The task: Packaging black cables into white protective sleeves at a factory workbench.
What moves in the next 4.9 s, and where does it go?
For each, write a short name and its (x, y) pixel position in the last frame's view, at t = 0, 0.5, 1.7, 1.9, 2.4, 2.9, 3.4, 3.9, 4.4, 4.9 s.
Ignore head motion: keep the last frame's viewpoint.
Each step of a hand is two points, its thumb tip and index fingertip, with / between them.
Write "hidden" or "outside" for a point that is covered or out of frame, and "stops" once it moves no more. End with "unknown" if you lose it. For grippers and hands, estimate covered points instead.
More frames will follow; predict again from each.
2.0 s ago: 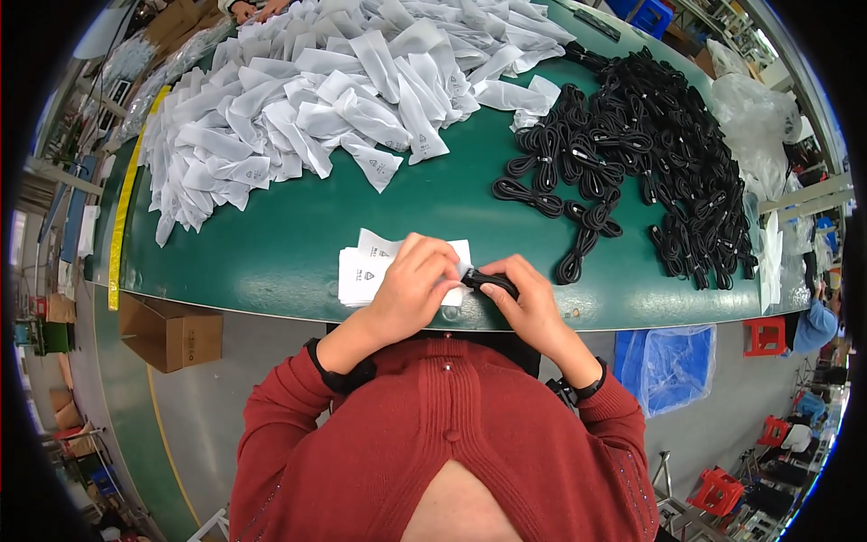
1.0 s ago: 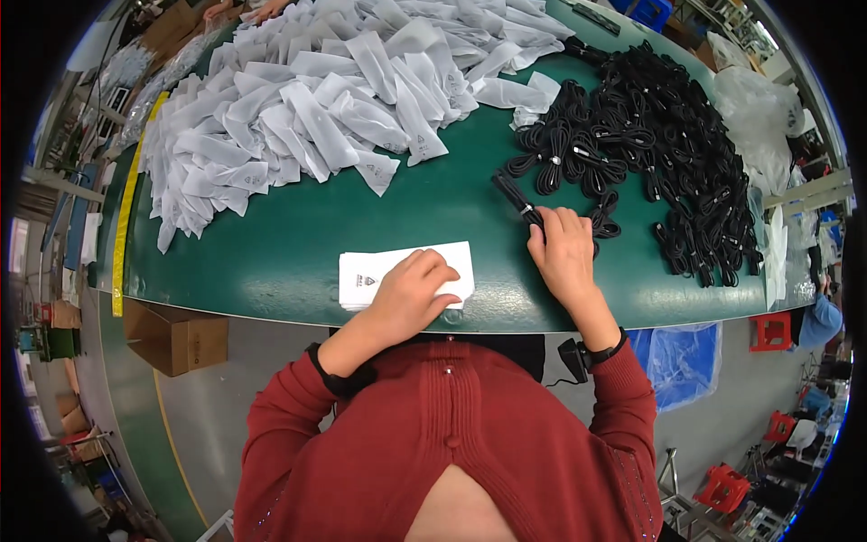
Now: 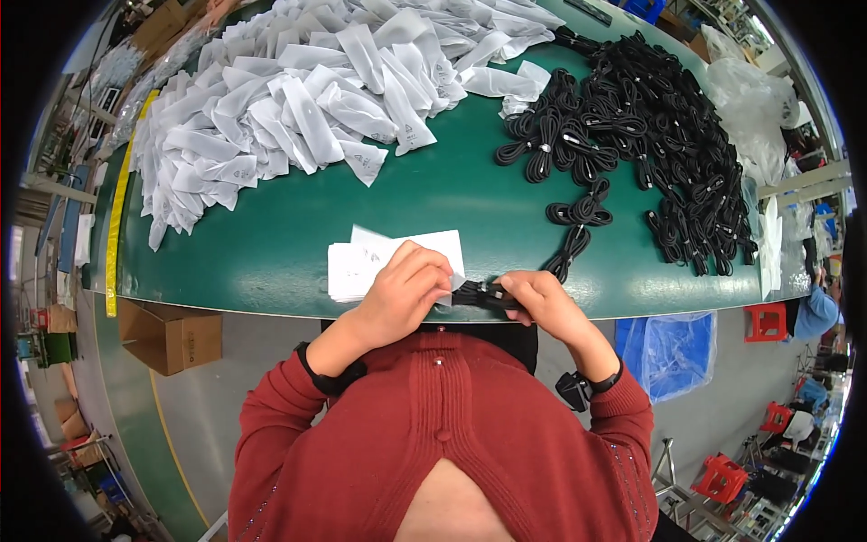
coiled black cable: (488, 295) (454, 259) hidden hidden hidden hidden hidden hidden hidden hidden
coiled black cable: (566, 253) (566, 253) (481, 281) (464, 281) (475, 293) (455, 253) hidden hidden hidden hidden
coiled black cable: (578, 214) (578, 214) (578, 214) (578, 214) (578, 214) (578, 214) (578, 214) (558, 197) (538, 181) (545, 198)
white protective sleeve: (400, 263) (412, 260) (327, 155) stops
white protective sleeve: hidden hidden (396, 268) (390, 253) (395, 252) (401, 260) (419, 248) (363, 152) stops
left hand: (440, 289)/(441, 285) (435, 257)/(429, 251) (432, 270)/(427, 267) (430, 266)/(428, 265) (442, 291)/(441, 285) (440, 262)/(431, 256) (429, 226)/(428, 229) (384, 220)/(365, 159) (418, 314)/(423, 248) (429, 298)/(429, 248)
right hand: (499, 290)/(490, 292) (464, 272)/(463, 242) (487, 290)/(484, 266) (479, 290)/(471, 267) (475, 277)/(472, 281) (455, 286)/(464, 263) (442, 266)/(435, 237) (527, 184)/(529, 146) (530, 225)/(522, 187) (549, 223)/(553, 200)

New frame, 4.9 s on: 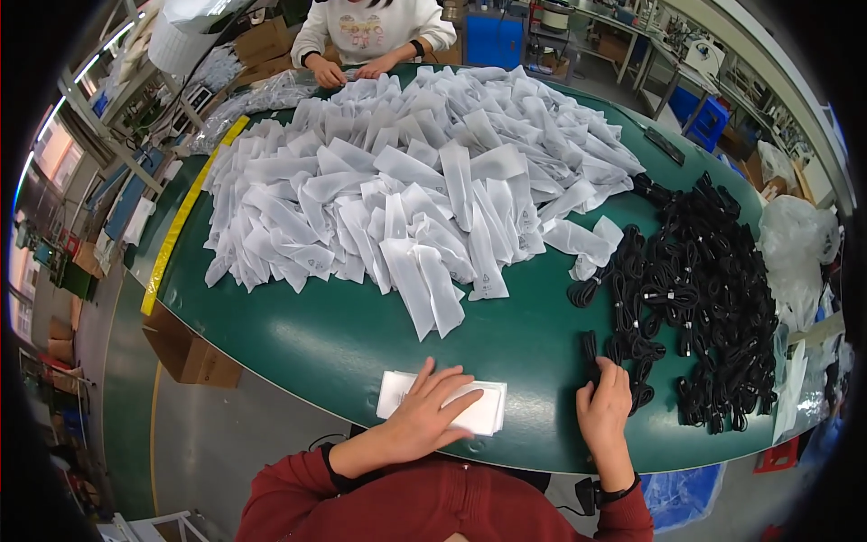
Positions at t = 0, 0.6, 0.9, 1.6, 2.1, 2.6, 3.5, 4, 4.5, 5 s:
coiled black cable: (592, 363) (557, 389) (538, 415) (522, 433) hidden hidden hidden hidden hidden hidden
coiled black cable: hidden (613, 372) (613, 372) (613, 372) (587, 378) (563, 383) (507, 431) (508, 385) hidden hidden
coiled black cable: hidden (587, 288) (587, 288) (587, 288) (587, 288) (587, 288) (587, 288) (587, 288) (582, 290) (551, 327)
white protective sleeve: (442, 402) (442, 402) (451, 406) (463, 393) (445, 329) (421, 263) (421, 263) (421, 263) hidden hidden
white protective sleeve: hidden hidden hidden hidden (452, 408) (442, 402) (458, 402) (465, 394) (425, 254) (436, 265)
left hand: (465, 432)/(478, 393) (480, 420)/(483, 408) (483, 418)/(485, 407) (481, 420)/(484, 421) (420, 308)/(423, 294) (483, 417)/(481, 409) (481, 410)/(480, 407) (481, 372)/(478, 371) (391, 241)/(396, 226) (481, 415)/(480, 409)
right hand: (589, 383)/(598, 363) (557, 400)/(566, 379) (540, 424)/(550, 400) (512, 439)/(515, 414) (585, 384)/(603, 358) (566, 394)/(572, 372) (509, 437)/(510, 419) (502, 406)/(507, 382) (589, 291)/(585, 272) (553, 344)/(554, 322)

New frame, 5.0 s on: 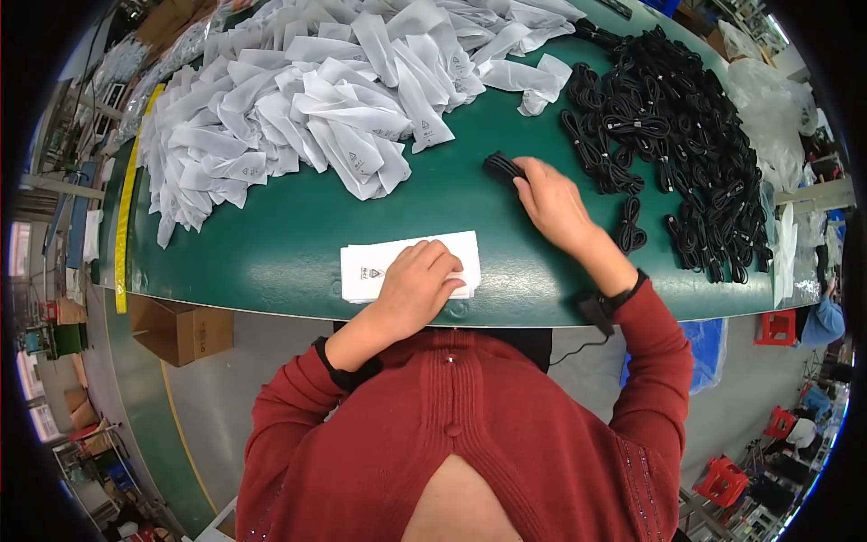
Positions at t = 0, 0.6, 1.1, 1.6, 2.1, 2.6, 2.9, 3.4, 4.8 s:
coiled black cable: (512, 172) (487, 274) (489, 281) (472, 268) (486, 234) hidden hidden hidden hidden
coiled black cable: (576, 140) (576, 140) (576, 140) (576, 140) (576, 140) (576, 140) (577, 141) (511, 243) (498, 270)
white protective sleeve: (409, 266) (409, 266) (409, 275) (414, 271) (439, 285) (310, 120) (303, 195) stops
white protective sleeve: hidden hidden hidden hidden hidden (412, 267) (412, 267) (406, 270) (386, 257)
left hand: (456, 276)/(453, 269) (448, 267)/(444, 262) (453, 270)/(450, 267) (456, 269)/(450, 264) (458, 244)/(451, 241) (300, 130)/(299, 116) (440, 266)/(441, 249) (445, 269)/(440, 264) (433, 267)/(432, 264)
right hand: (518, 187)/(513, 163) (500, 277)/(486, 254) (488, 288)/(480, 269) (478, 288)/(471, 263) (484, 251)/(500, 232) (576, 170)/(591, 150) (581, 169)/(590, 151) (539, 266)/(542, 250) (532, 285)/(530, 275)

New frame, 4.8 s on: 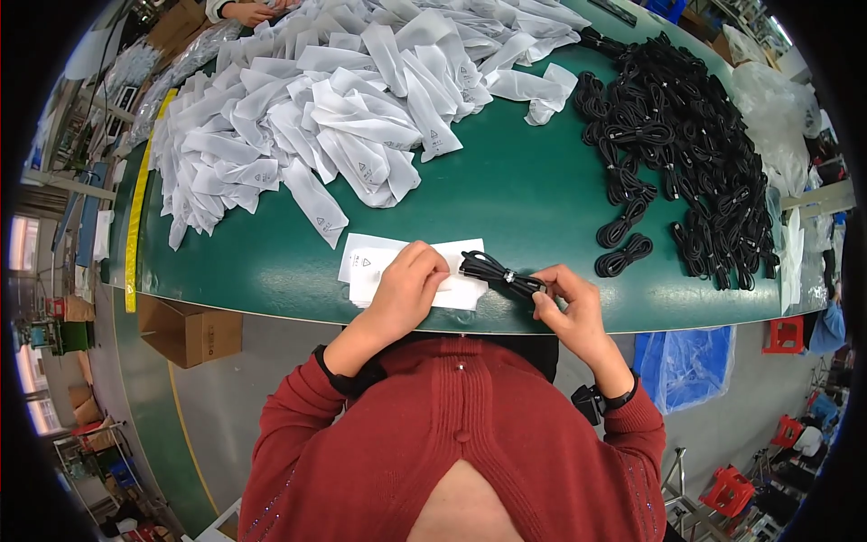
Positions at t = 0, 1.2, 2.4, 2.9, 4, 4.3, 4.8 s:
coiled black cable: (505, 276) (472, 276) hidden hidden hidden hidden hidden
coiled black cable: (623, 255) (623, 255) (623, 255) (634, 266) (513, 277) (516, 277) (499, 282)
white protective sleeve: (396, 263) (403, 265) (460, 238) (301, 175) stops
left hand: (442, 273)/(440, 270) (446, 263)/(443, 256) (449, 206)/(465, 204) (358, 205)/(347, 172) (462, 274)/(458, 269) (454, 271)/(448, 268) (456, 278)/(454, 274)
right hand: (539, 292)/(537, 282) (481, 291)/(478, 262) (482, 246)/(481, 220) (609, 267)/(631, 248) (526, 295)/(521, 264) (528, 298)/(521, 266) (529, 299)/(504, 275)

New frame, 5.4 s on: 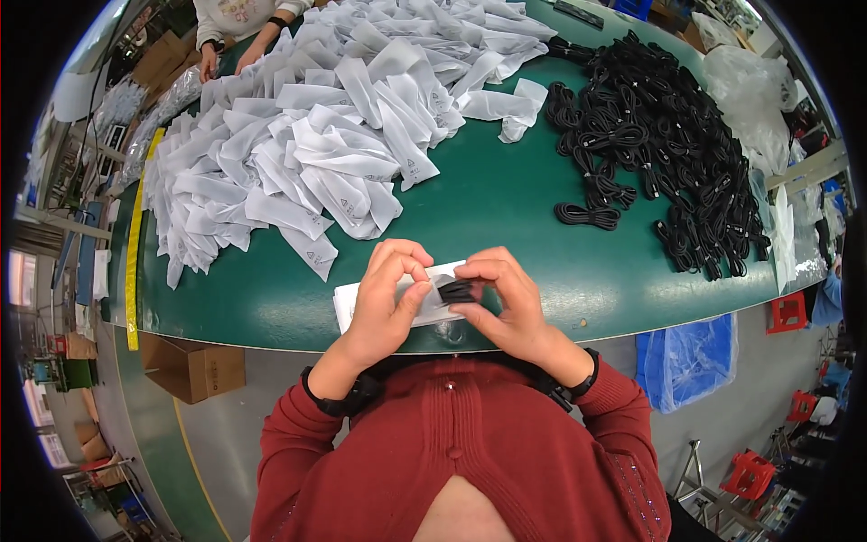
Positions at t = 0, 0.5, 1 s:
coiled black cable: (587, 215) (590, 216) (513, 264)
white protective sleeve: (417, 295) (300, 173) (306, 204)
left hand: (427, 287)/(418, 282) (310, 219)/(304, 201) (439, 299)/(433, 292)
right hand: (459, 301)/(461, 278) (599, 232)/(599, 210) (528, 275)/(528, 261)

